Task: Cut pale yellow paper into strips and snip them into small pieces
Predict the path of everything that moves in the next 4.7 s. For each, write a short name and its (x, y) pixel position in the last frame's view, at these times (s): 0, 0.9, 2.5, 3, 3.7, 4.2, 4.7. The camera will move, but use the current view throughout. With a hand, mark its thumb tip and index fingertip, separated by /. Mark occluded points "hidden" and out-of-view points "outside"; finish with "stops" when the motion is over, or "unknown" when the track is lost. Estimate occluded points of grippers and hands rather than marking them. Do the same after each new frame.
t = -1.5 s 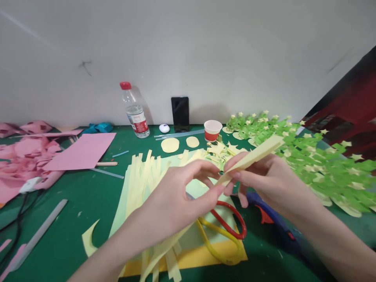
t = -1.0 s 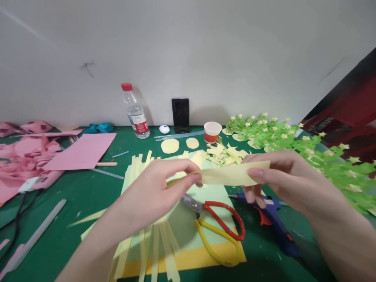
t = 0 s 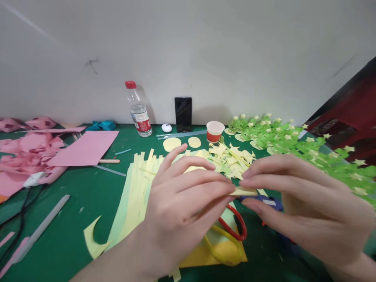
long pale yellow paper strip: (236, 191) (210, 185) (276, 149) (234, 179) (235, 190) (248, 168) (276, 163)
left hand: (228, 186)/(233, 195) (218, 182)/(217, 197) (182, 169)/(195, 176) (236, 183)/(240, 201) (244, 216)/(230, 216) (242, 192)/(230, 201) (243, 207)/(232, 209)
right hand: (244, 188)/(242, 193) (247, 161)/(253, 174) (348, 117)/outside (233, 176)/(246, 197) (256, 162)/(273, 181) (288, 130)/(308, 149) (308, 128)/(319, 153)

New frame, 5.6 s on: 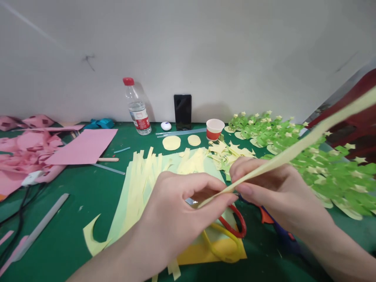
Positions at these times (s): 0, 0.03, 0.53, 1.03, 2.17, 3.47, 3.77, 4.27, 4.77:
long pale yellow paper strip: (282, 158) (282, 157) (279, 171) (280, 172) (252, 184) (242, 182) (262, 192) (258, 188) (250, 167)
left hand: (235, 194)/(236, 205) (234, 193)/(238, 203) (230, 191)/(232, 202) (234, 200)/(233, 212) (221, 192)/(219, 205) (186, 154)/(193, 149) (229, 184)/(231, 190) (216, 174)/(217, 184) (184, 153)/(188, 159)
right hand: (229, 187)/(234, 190) (229, 187)/(234, 189) (229, 197)/(231, 192) (236, 190)/(242, 197) unknown

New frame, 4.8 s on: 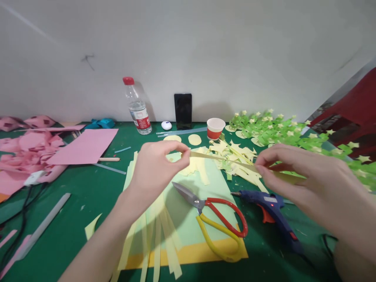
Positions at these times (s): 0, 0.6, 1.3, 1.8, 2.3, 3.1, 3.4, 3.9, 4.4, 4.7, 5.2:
long pale yellow paper strip: (251, 167) (267, 183) (254, 187) (254, 184) (270, 171) (225, 182) (216, 177) (221, 194) (213, 188) (197, 184) (191, 178)
left hand: (185, 153)/(189, 159) (202, 156)/(205, 156) (221, 178)/(222, 186) (197, 172)/(201, 181) (173, 140)/(173, 141) (214, 178)/(212, 195) (193, 173)/(189, 189) (229, 193)/(226, 204) (208, 183)/(208, 195) (196, 178)/(192, 192) (189, 176)/(189, 188)
right hand: (258, 168)/(260, 178) (251, 174)/(248, 184) (232, 178)/(231, 188) (237, 176)/(235, 185) (255, 164)/(254, 172) (242, 178)/(242, 190) (254, 176)/(256, 187) (236, 192)/(236, 204) (253, 188)/(254, 200) (269, 186)/(274, 201) (283, 164)/(280, 169)

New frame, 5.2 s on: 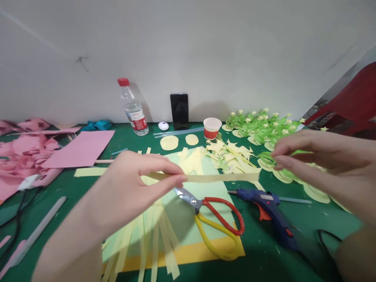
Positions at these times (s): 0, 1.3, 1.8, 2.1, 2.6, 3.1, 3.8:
long pale yellow paper strip: (186, 178) (171, 171) (201, 195) (152, 194) (195, 193) (171, 181) (185, 209)
left hand: (183, 176)/(183, 187) (166, 173)/(168, 181) (217, 193)/(220, 205) (217, 198)/(219, 212) (197, 189)/(193, 203) (180, 179)/(178, 191) (184, 201)/(199, 229)
right hand: (274, 162)/(272, 167) (276, 163)/(281, 172) (227, 186)/(224, 199) (227, 194)/(227, 207) (265, 190)/(272, 207) (249, 179)/(241, 174) (176, 208)/(198, 245)

